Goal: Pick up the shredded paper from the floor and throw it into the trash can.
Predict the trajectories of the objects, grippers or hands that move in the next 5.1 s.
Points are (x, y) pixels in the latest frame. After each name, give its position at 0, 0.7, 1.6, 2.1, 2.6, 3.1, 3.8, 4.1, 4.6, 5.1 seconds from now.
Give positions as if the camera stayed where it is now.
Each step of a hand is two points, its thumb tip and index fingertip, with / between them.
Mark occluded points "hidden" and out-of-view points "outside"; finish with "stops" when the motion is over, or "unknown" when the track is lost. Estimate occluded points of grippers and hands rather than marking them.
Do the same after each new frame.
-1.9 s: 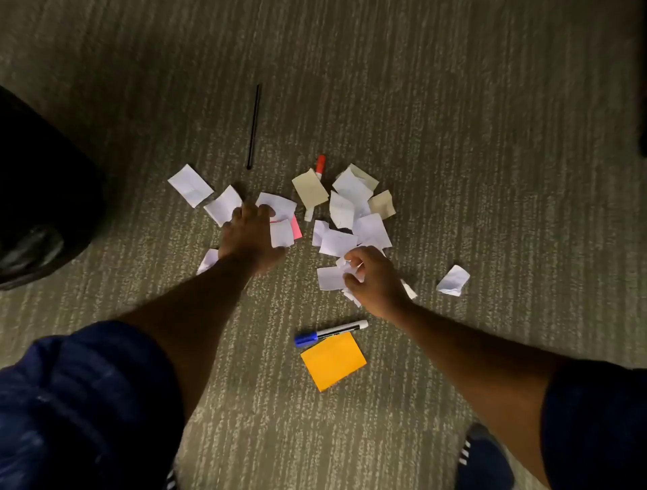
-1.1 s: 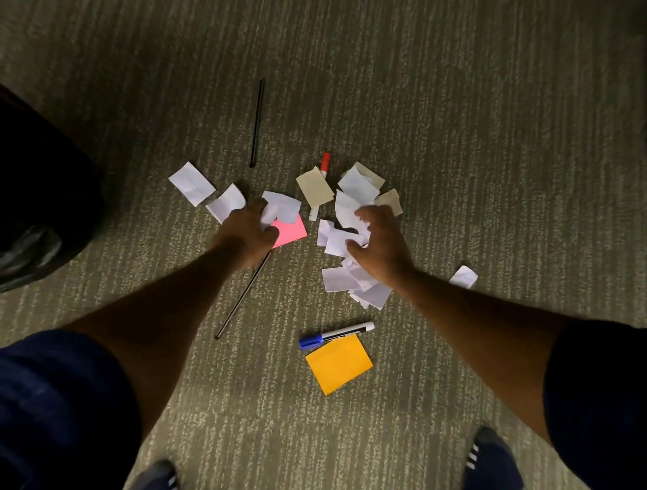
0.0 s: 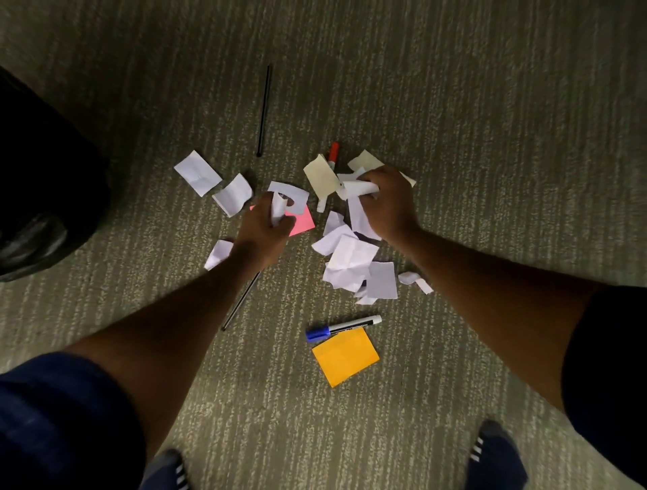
bunch of white paper scraps: (357, 194) (322, 196) (203, 186) outside outside stops
left hand: (293, 217)/(290, 209) (324, 183)/(340, 186) (154, 189)/(206, 181) outside outside (169, 283)/(172, 251) (227, 253)/(225, 238) (211, 220)/(207, 212) (223, 184)/(187, 142) (195, 175)/(185, 167)
right hand: (359, 191)/(360, 182) (313, 202)/(317, 190) (154, 204)/(175, 181) outside (81, 214)/(62, 186) (265, 269)/(263, 254) (302, 262)/(300, 249) (297, 255)/(295, 244) (317, 239)/(316, 234) (310, 238)/(307, 236)

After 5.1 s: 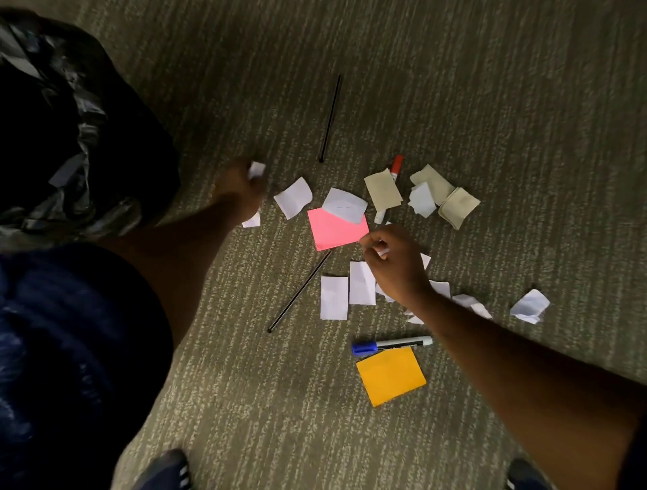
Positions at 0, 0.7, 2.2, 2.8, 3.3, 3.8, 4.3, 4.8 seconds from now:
bunch of white paper scraps: (422, 265) (422, 265) (398, 284) (414, 284) (333, 269) (185, 219) outside (76, 171)
left hand: (261, 175)/(250, 166) (315, 209)/(285, 189) (333, 262)/(332, 265) (366, 269)/(363, 253) (319, 247)/(351, 245) (90, 195)/(129, 180) outside outside/(35, 173)
right hand: (368, 249)/(366, 246) (370, 249)/(368, 248) (390, 282)/(396, 256) (414, 265)/(415, 260) (325, 255)/(330, 238) (80, 149)/(85, 119) outside (59, 177)/(73, 195)

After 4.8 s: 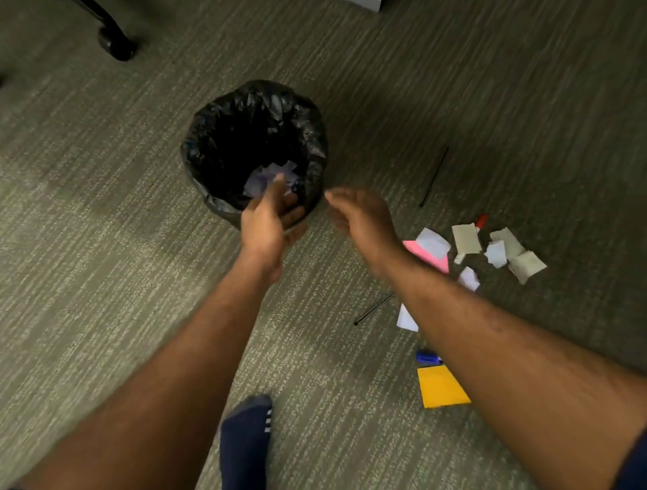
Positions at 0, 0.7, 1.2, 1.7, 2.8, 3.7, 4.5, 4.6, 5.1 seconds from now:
bunch of white paper slips: (407, 318) (407, 318) (426, 299) (426, 304) (463, 313) (445, 292) (439, 289) (460, 300) (470, 297)
left hand: (284, 179)/(294, 186) (394, 331)/(385, 303) (440, 332)/(445, 294) (435, 328)/(439, 303) (487, 339)/(482, 314) (468, 299)/(469, 291) (458, 294)/(461, 285) (472, 299)/(482, 292) (493, 291)/(503, 292)
right hand: (324, 194)/(322, 204) (471, 348)/(479, 334) (477, 354)/(486, 341) (497, 350)/(504, 336) (482, 322)/(478, 326) (486, 355)/(519, 322) (500, 317)/(499, 319) (499, 314)/(495, 312) (494, 310)/(492, 300)

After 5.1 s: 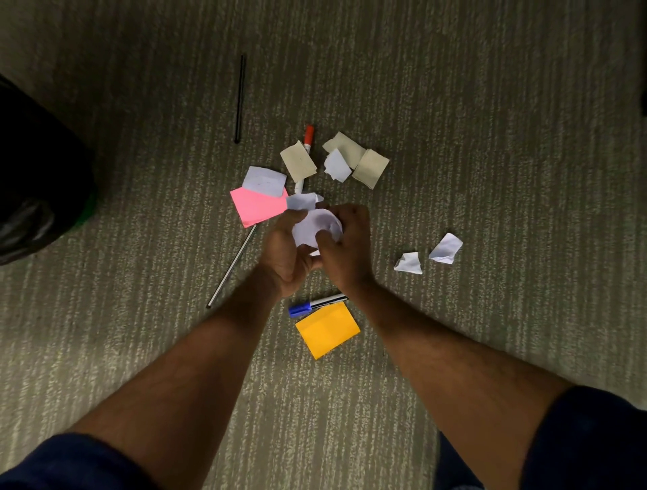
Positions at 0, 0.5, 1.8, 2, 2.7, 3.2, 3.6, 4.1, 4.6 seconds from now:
bunch of white paper slips: (315, 226) (303, 235) (331, 248) (333, 248) (303, 244) (202, 209) outside outside outside
left hand: (309, 214)/(329, 209) (310, 220)/(323, 219) (350, 230)/(358, 228) (354, 233)/(362, 233) (299, 227)/(315, 220) (110, 204)/(130, 202) outside outside (35, 190)/(39, 187)
right hand: (321, 234)/(323, 223) (291, 238)/(298, 209) (400, 275)/(406, 251) (412, 269)/(410, 262) (347, 234)/(352, 232) (157, 205)/(133, 191) outside outside (163, 214)/(153, 204)

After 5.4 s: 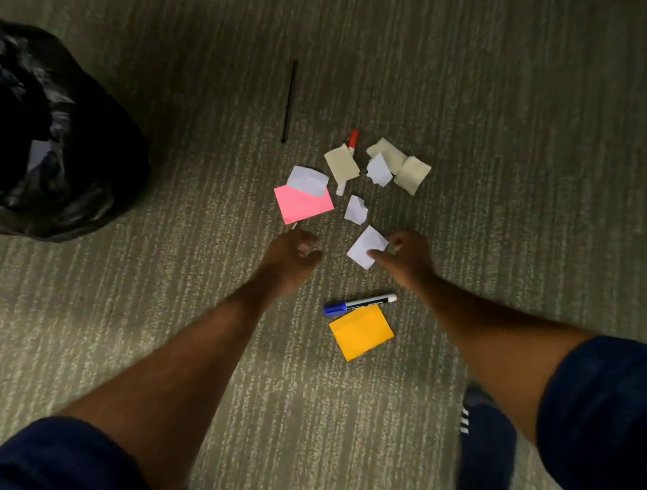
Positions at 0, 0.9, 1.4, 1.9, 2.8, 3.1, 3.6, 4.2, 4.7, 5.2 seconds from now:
bunch of beige and white paper scraps: (394, 167) (394, 167) (394, 167) (394, 167) (381, 160) (377, 165) (374, 171) (370, 194) (305, 203) (178, 180)
left hand: (320, 254)/(314, 243) (357, 217)/(361, 216) (295, 209)/(303, 184) (318, 172)/(326, 179) (323, 198)/(329, 182) (321, 203)/(326, 188) (323, 206)/(326, 192) (330, 203)/(329, 183) (291, 181)/(310, 182) (120, 170)/(128, 144)
right hand: (366, 254)/(388, 253) (339, 232)/(348, 213) (339, 217)/(346, 192) (329, 196)/(336, 189) (367, 181)/(393, 135) (371, 186)/(379, 156) (376, 190)/(386, 167) (368, 203)/(369, 195) (303, 206)/(289, 195) (143, 161)/(140, 176)

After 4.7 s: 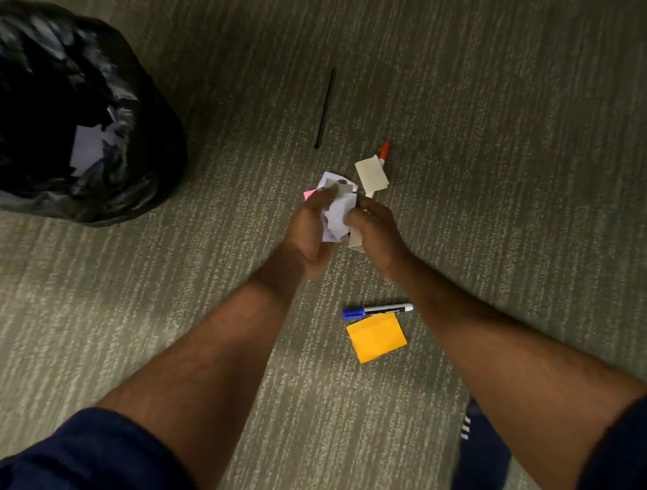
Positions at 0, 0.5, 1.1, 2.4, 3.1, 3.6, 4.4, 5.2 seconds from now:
bunch of beige and white paper scraps: (340, 211) (222, 181) outside (94, 144) stops
white paper slip: (337, 181) (337, 181) (337, 181) (337, 181) (348, 191) (341, 187) (267, 183) outside
beige paper slip: (372, 175) (372, 175) (372, 175) (372, 175) (371, 174) (370, 175) (291, 198) (21, 88)
left hand: (335, 192)/(353, 194) (191, 172)/(197, 147) outside (308, 203)/(307, 193) (341, 209)/(340, 172) (335, 195)/(333, 175) (273, 199)/(278, 183) outside
right hand: (344, 217)/(330, 204) (211, 165)/(208, 179) outside (365, 219)/(364, 211) (366, 192)/(377, 169) (371, 184)/(370, 177) (292, 208)/(297, 194) (28, 88)/(40, 62)

